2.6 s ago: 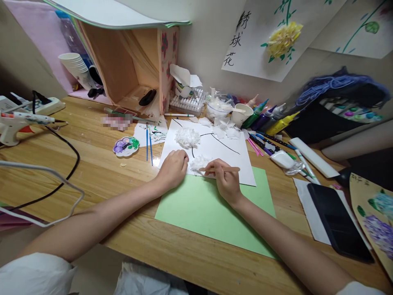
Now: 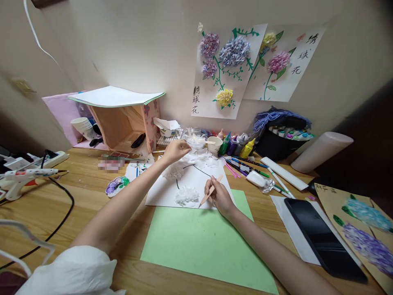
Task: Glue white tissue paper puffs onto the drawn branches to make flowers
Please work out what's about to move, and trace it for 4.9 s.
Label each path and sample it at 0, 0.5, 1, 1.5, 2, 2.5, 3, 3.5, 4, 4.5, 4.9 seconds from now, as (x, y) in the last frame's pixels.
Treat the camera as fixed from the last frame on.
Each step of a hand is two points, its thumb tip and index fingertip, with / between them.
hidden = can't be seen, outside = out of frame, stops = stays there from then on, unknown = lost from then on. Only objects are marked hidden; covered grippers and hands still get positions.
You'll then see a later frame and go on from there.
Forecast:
pointed wooden craft stick: (211, 190) (209, 192) (203, 193) (206, 205) (204, 201) (206, 191) (203, 205) (202, 201) (204, 191) (210, 186) (211, 185)
small white tissue piece: (192, 150) (195, 182) (190, 205) (189, 204) (187, 202) (187, 200) hidden hidden hidden hidden hidden
left hand: (190, 150)/(191, 151) (190, 178)/(189, 180) (185, 205)/(186, 207) (185, 200)/(185, 202) (175, 188)/(177, 188) (173, 188)/(176, 187) (173, 188)/(176, 187) (173, 189)/(176, 187) (173, 189)/(176, 187) (182, 161)/(181, 160) (194, 158)/(195, 157)
right hand: (212, 176)/(208, 193) (207, 182)/(202, 195) (200, 189)/(195, 196) (203, 201)/(197, 210) (201, 197)/(196, 206) (205, 183)/(199, 196) (199, 200)/(194, 210) (197, 195)/(194, 205) (202, 181)/(199, 194) (210, 172)/(208, 186) (211, 171)/(208, 185)

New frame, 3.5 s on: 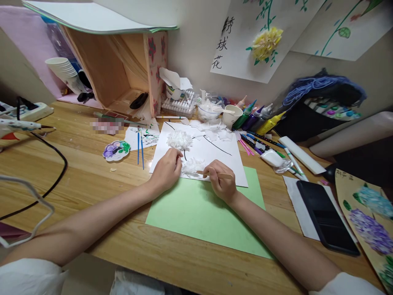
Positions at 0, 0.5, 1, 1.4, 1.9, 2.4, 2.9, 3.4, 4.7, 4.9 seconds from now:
pointed wooden craft stick: (215, 175) (219, 164) (222, 160) (224, 159) (226, 158) (225, 158) (226, 157) (228, 155) (255, 163) (253, 178)
small white tissue piece: hidden hidden hidden hidden hidden hidden (215, 116) (216, 127) (215, 180) (213, 176)
left hand: (180, 159)/(183, 158) (180, 159)/(183, 157) (192, 129)/(191, 127) (204, 127)/(205, 126) (207, 122)/(205, 124) (203, 129)/(206, 128) (207, 124)/(209, 118) (209, 130)/(213, 125) (212, 175)/(215, 173) (207, 172)/(213, 171)
right hand: (210, 168)/(204, 178) (218, 153)/(211, 167) (225, 144)/(219, 159) (226, 143)/(220, 159) (230, 143)/(223, 158) (232, 143)/(224, 157) (231, 143)/(224, 157) (237, 142)/(226, 153) (263, 158)/(240, 152) (262, 168)/(237, 179)

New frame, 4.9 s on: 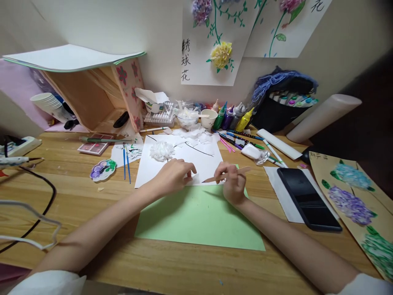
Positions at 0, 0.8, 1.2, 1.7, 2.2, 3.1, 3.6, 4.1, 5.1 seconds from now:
pointed wooden craft stick: (225, 175) (208, 173) (203, 162) (208, 174) (203, 174) (223, 150) (219, 147) (211, 168) (219, 183)
small white tissue piece: hidden hidden hidden hidden hidden hidden (212, 157) (192, 174) (190, 182)
left hand: (189, 177)/(195, 175) (163, 168)/(167, 169) (164, 169)/(169, 171) (165, 170)/(169, 172) (165, 170)/(169, 172) (165, 170)/(168, 172) (164, 169)/(168, 172) (187, 176)/(186, 169) (184, 178)/(183, 179)
right hand: (230, 165)/(214, 178) (203, 168)/(197, 177) (198, 154)/(195, 168) (205, 166)/(199, 178) (198, 169)/(195, 178) (224, 143)/(213, 149) (212, 154)/(211, 153) (197, 175)/(203, 173) (218, 172)/(212, 189)

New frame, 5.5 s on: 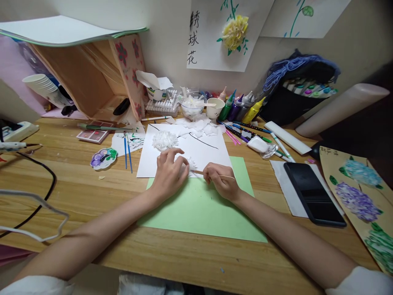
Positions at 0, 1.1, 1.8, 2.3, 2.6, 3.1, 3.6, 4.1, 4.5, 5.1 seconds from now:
pointed wooden craft stick: (214, 175) (212, 180) (207, 175) (211, 160) (224, 151) (224, 152) (228, 165) (208, 180) (206, 173) (203, 164)
small white tissue piece: hidden hidden hidden hidden hidden (183, 133) (191, 178) (189, 174) (186, 171) hidden
left hand: (185, 165)/(186, 164) (165, 160)/(172, 159) (165, 160)/(172, 159) (165, 160)/(172, 159) (172, 147)/(177, 147) (181, 132)/(179, 134) (191, 173)/(187, 172) (187, 169)/(184, 168) (165, 154)/(165, 159) (166, 160)/(166, 161)
right hand: (209, 167)/(207, 182) (208, 169)/(206, 186) (200, 167)/(202, 181) (209, 144)/(207, 164) (232, 134)/(225, 153) (229, 137)/(222, 155) (232, 152)/(221, 171) (203, 174)/(202, 186) (201, 165)/(201, 180) (198, 150)/(198, 169)

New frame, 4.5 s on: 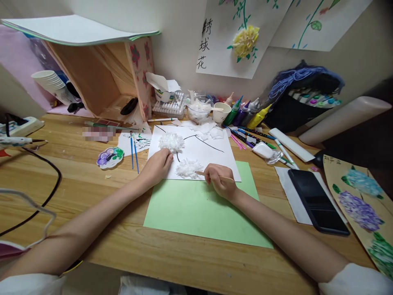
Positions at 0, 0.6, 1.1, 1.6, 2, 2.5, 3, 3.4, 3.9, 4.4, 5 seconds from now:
pointed wooden craft stick: (215, 176) (213, 167) (207, 162) (233, 138) (208, 143) (227, 156) (230, 171) (227, 188) (221, 181) (221, 172) (216, 170)
small white tissue piece: hidden hidden hidden hidden (203, 139) (208, 162) (206, 176) (203, 178) (200, 176) hidden hidden
left hand: (172, 156)/(171, 161) (173, 161)/(173, 163) (173, 161)/(173, 163) (172, 161)/(172, 163) (171, 162)/(172, 163) (181, 159)/(181, 160) (200, 176)/(195, 178) (200, 173)/(194, 175) (175, 160)/(174, 161) stops
right hand: (210, 168)/(209, 183) (208, 153)/(207, 172) (198, 150)/(200, 170) (225, 132)/(218, 141) (206, 140)/(203, 141) (214, 158)/(218, 157) (226, 167)/(218, 174) (226, 180)/(215, 194) (217, 173)/(211, 185) (218, 157)/(212, 177) (213, 158)/(209, 178)

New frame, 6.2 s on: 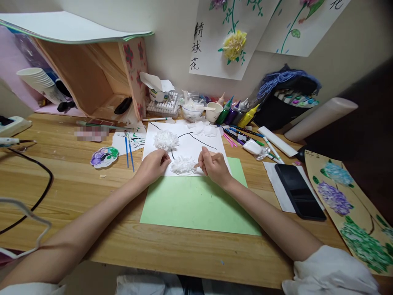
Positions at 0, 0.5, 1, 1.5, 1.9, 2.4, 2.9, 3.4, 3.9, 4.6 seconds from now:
pointed wooden craft stick: (209, 161) (220, 155) (211, 167) (219, 156) (228, 154) (229, 155) (228, 156) (226, 156) (219, 155) (212, 168)
small white tissue piece: hidden hidden hidden hidden hidden (189, 122) (187, 111) (191, 111) (196, 155) (191, 171)
left hand: (170, 160)/(169, 162) (170, 160)/(169, 162) (169, 160)/(168, 162) (168, 161)/(168, 163) (186, 124)/(184, 125) (188, 125)/(186, 125) (185, 111)/(182, 112) (190, 111)/(184, 111) (193, 158)/(190, 160) (190, 174)/(185, 169)
right hand: (202, 149)/(201, 169) (217, 141)/(213, 163) (204, 157)/(203, 173) (216, 143)/(214, 163) (234, 140)/(227, 155) (237, 140)/(227, 156) (235, 141)/(225, 157) (233, 142)/(222, 158) (207, 151)/(208, 155) (196, 171)/(204, 170)

